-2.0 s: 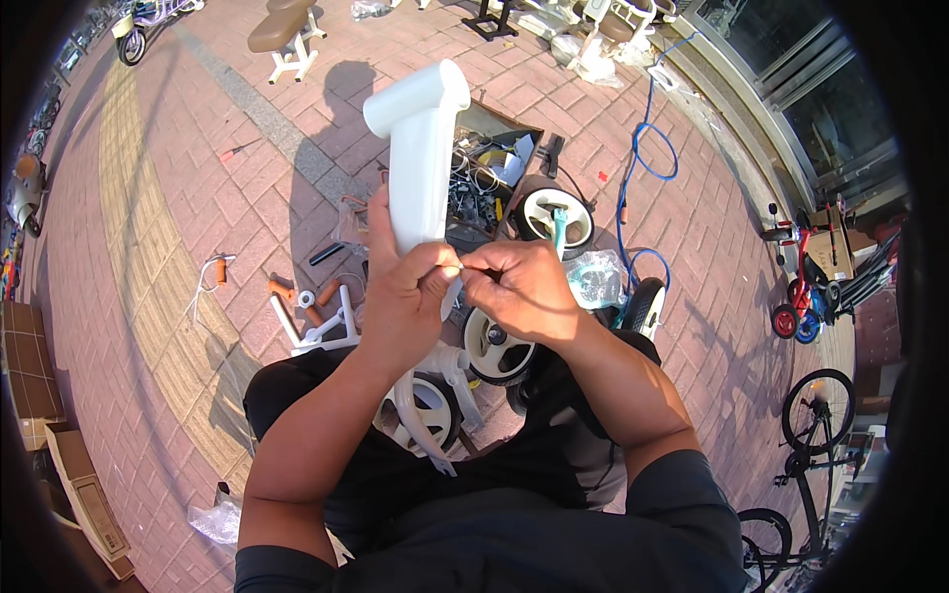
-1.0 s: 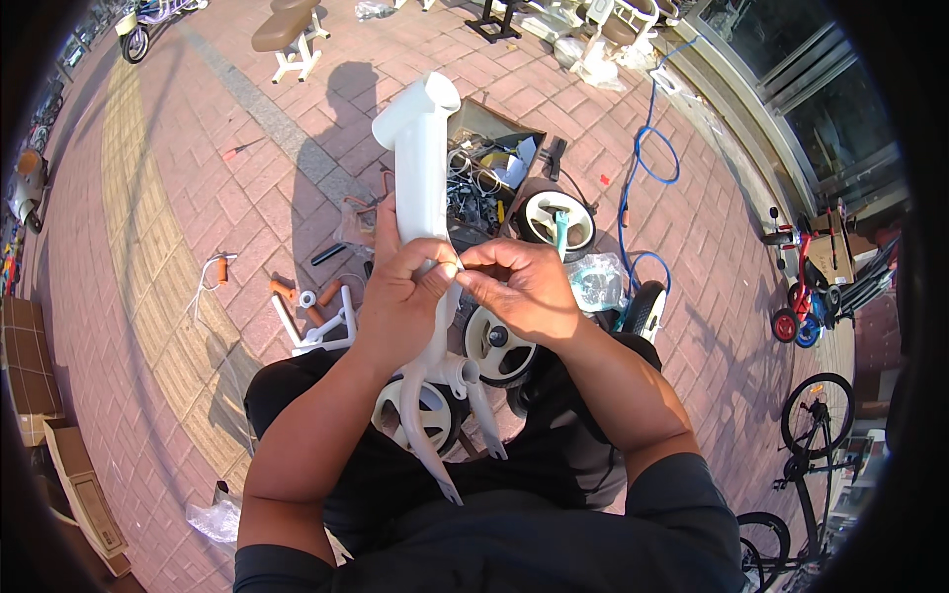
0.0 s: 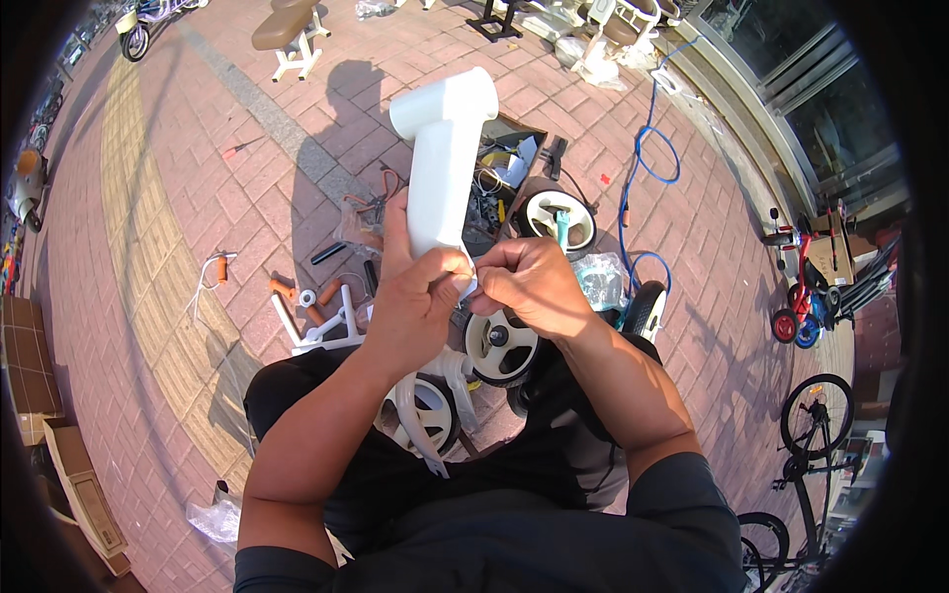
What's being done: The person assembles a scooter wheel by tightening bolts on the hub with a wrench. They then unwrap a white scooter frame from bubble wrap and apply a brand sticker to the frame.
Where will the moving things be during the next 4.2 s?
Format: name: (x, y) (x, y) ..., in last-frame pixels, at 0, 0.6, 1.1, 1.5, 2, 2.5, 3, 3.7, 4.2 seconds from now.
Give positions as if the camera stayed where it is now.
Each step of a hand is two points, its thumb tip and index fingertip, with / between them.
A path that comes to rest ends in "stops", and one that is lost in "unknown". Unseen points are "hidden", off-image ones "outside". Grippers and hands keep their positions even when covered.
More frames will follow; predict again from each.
white scooter frame: (434, 245) (433, 274) (300, 343) (251, 336) (282, 343) (448, 467) (421, 485) (417, 476) (417, 476)
white sticker backing sheet: (467, 289) (464, 341) (464, 341) (451, 316) (440, 294) (531, 436) outside outside outside
clear LONGDIO brand decal: hidden hidden hidden hidden hidden (543, 314) (457, 354) (449, 383) (395, 379)
left hand: (471, 272)/(466, 275) (454, 271)/(449, 266) (260, 281)/(208, 245) (248, 313)/(226, 304) (226, 310)/(242, 291) (394, 436)/(413, 415) (391, 445)/(374, 432) (353, 387)/(358, 375) (356, 388)/(353, 359)
right hand: (478, 272)/(472, 281) (456, 278)/(451, 263) (443, 299)/(445, 299) (427, 373)/(426, 371) (469, 281)/(478, 275) (605, 315)/(597, 314) (502, 346)/(502, 339) (485, 354)/(464, 332) (426, 382)/(416, 347)

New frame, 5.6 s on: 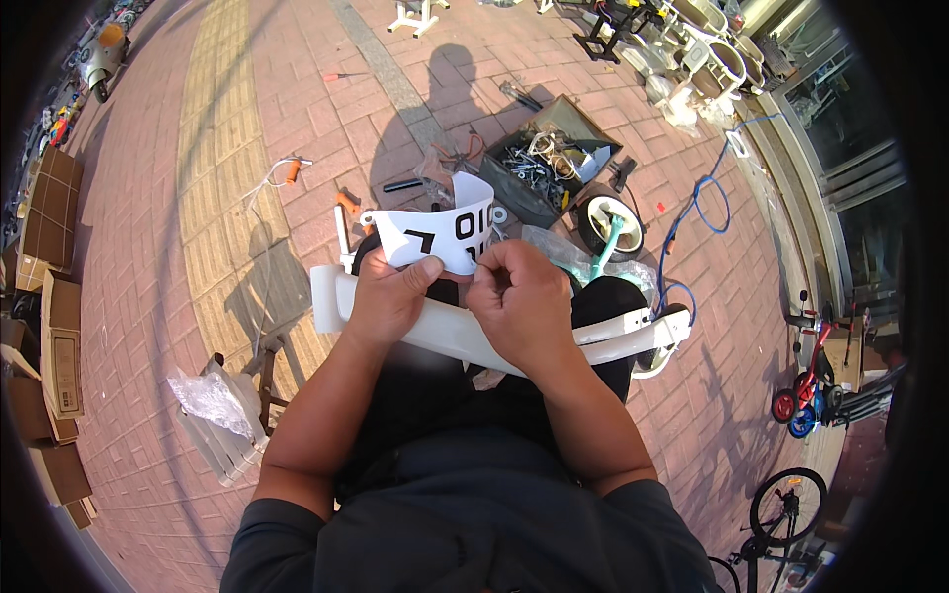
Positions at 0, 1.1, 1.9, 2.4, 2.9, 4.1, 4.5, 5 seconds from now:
white sticker backing sheet: (437, 234) (421, 198) (418, 201) (395, 186) (387, 183) (403, 399) (410, 410) (365, 394)
clear LONGDIO brand decal: (474, 255) (424, 329) (397, 295) (388, 291) (517, 293) (450, 309) (438, 315) (431, 343)
left hand: (434, 259)/(441, 229) (413, 219)/(422, 211) (399, 224)/(425, 198) (395, 205)/(398, 188) (392, 200)/(390, 188) (333, 367)/(306, 345) (428, 382)/(425, 362) (416, 349)/(416, 344)
right hand: (482, 271)/(488, 266) (435, 339)/(435, 326) (432, 285)/(430, 258) (465, 286)/(462, 273) (548, 279)/(556, 260) (474, 310)/(447, 257) (459, 316)/(434, 267) (444, 340)/(420, 300)

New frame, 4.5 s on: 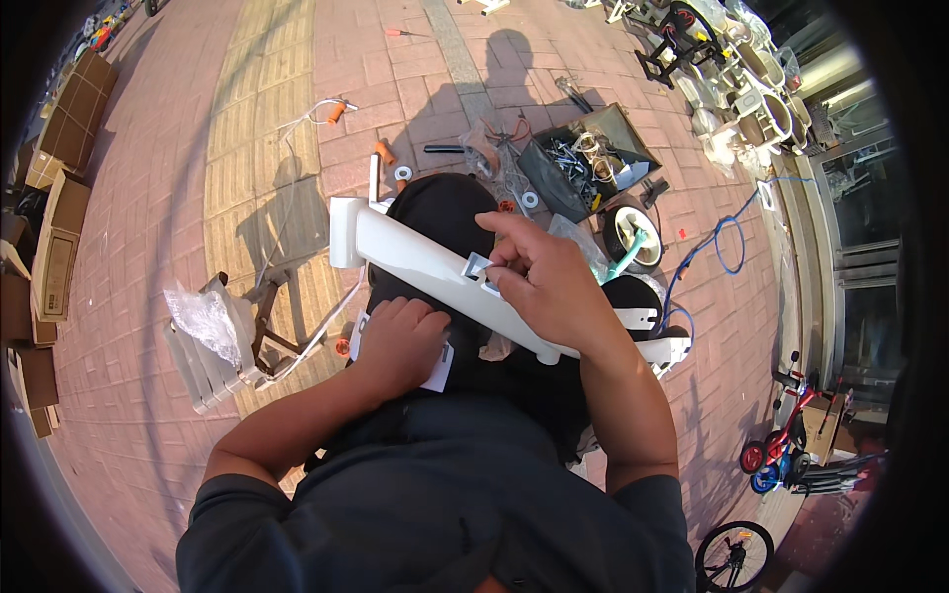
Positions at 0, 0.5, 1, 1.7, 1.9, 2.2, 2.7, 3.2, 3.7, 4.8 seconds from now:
white scooter frame: (472, 292) (472, 292) (472, 292) (472, 292) (472, 292) (504, 294) (491, 293) (508, 294) (493, 286) (492, 354)
white sticker backing sheet: (423, 360) (398, 326) (398, 326) (398, 326) (398, 326) (398, 326) (398, 326) (398, 326) (398, 326) (526, 265)
clear LONGDIO brand decal: (477, 268) (460, 297) (454, 289) (454, 282) (462, 288) (466, 281) (474, 288) (475, 281) (470, 276) hidden
left hand: (441, 339)/(444, 317) (441, 301)/(440, 296) (411, 272)/(407, 279) (410, 264)/(393, 274) (407, 265)/(389, 269) (409, 262)/(388, 254) (406, 263)/(387, 225) (393, 269)/(399, 223) (400, 271)/(403, 223) (487, 205)/(496, 211)
right hand: (498, 274)/(484, 220) (476, 295)/(461, 251) (483, 304)/(490, 302) (481, 297)/(513, 299) (514, 311)/(543, 299) (430, 348)/(426, 274) (510, 386)/(517, 326) (411, 299)/(402, 253) (516, 312)/(526, 271) (549, 256)/(536, 256)

